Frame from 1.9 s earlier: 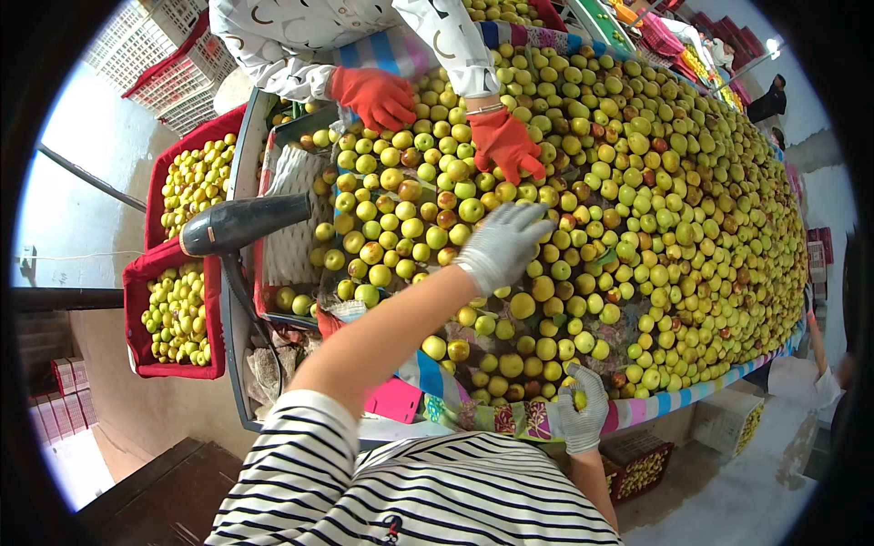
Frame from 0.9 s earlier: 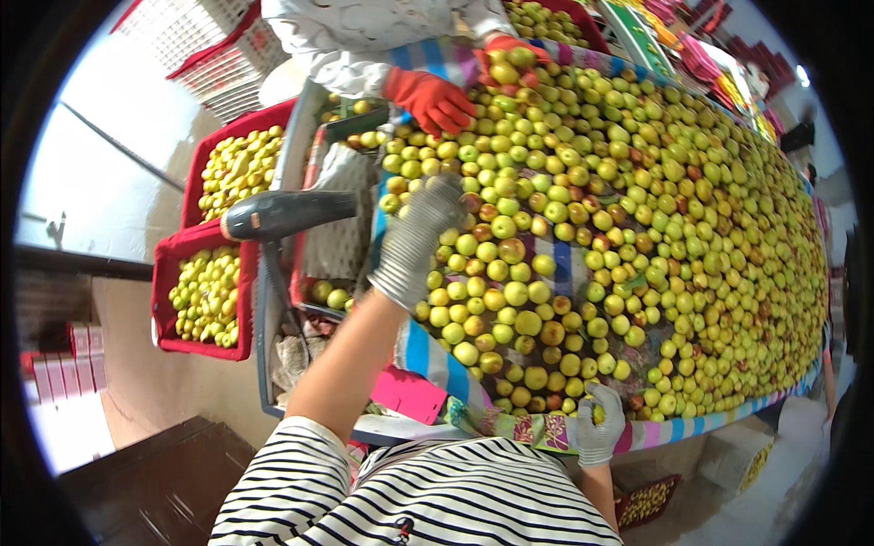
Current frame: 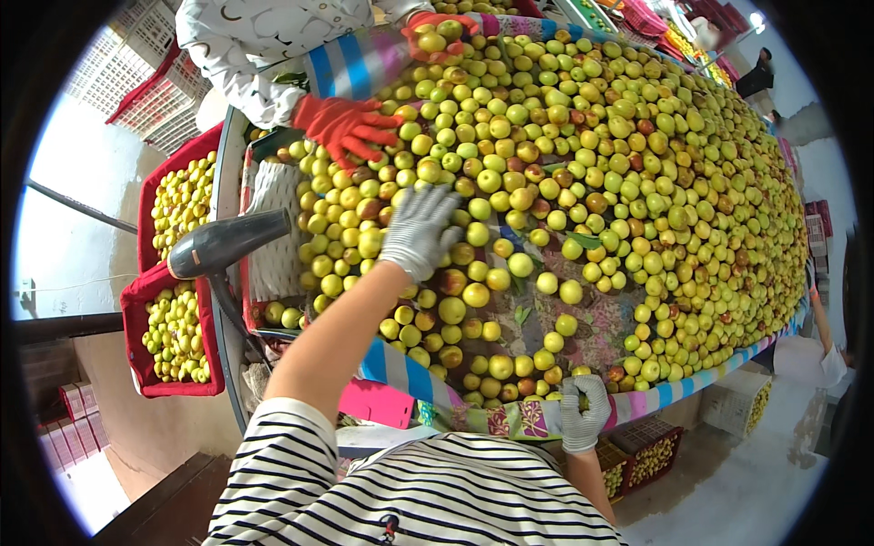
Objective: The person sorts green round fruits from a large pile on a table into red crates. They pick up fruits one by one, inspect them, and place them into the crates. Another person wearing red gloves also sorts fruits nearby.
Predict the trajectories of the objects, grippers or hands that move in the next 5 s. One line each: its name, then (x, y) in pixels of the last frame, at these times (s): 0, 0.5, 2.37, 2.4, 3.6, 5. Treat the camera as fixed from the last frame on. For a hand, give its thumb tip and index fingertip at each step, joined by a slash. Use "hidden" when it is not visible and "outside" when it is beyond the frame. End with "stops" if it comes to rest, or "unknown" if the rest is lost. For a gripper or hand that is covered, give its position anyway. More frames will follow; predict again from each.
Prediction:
left hand: (446, 228)/(444, 193) (473, 222)/(470, 184) (348, 250)/(347, 240) (398, 288)/(400, 273) (344, 297)/(339, 282) (245, 200)/(253, 185)

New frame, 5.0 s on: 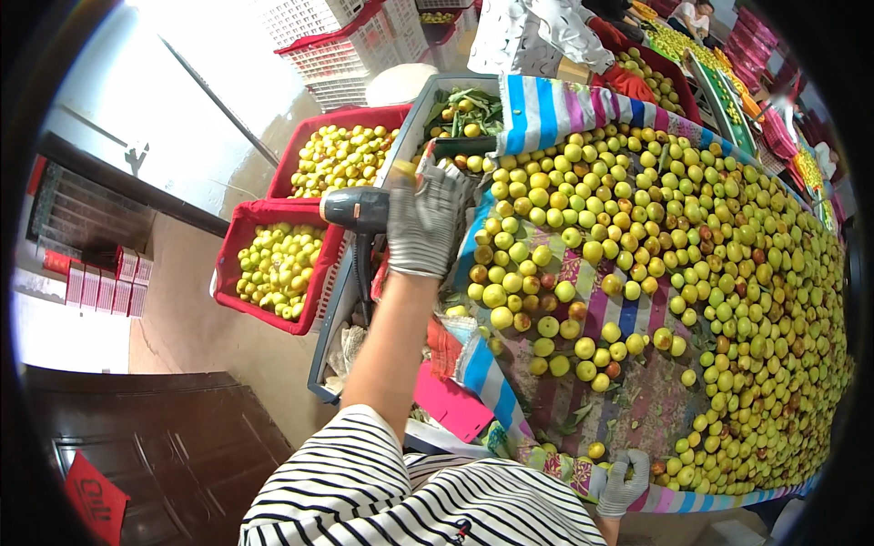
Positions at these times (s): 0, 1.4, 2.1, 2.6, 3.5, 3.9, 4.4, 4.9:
yellow-green round fruit: hidden hidden hidden hidden hidden (476, 369) (305, 304) hidden
left hand: (439, 187)/(449, 178) (579, 313)/(603, 282) (628, 262)/(646, 248) (526, 255)/(531, 226) (553, 362)/(560, 345) (472, 344)/(485, 341) (285, 305)/(298, 293) (379, 275)/(347, 250)
right hand: (621, 460)/(625, 460) (618, 456)/(623, 458) (615, 459)/(618, 460) (622, 459)/(624, 457) (605, 428)/(610, 424) (533, 417)/(539, 390) (637, 416)/(634, 408) (622, 454)/(622, 446)

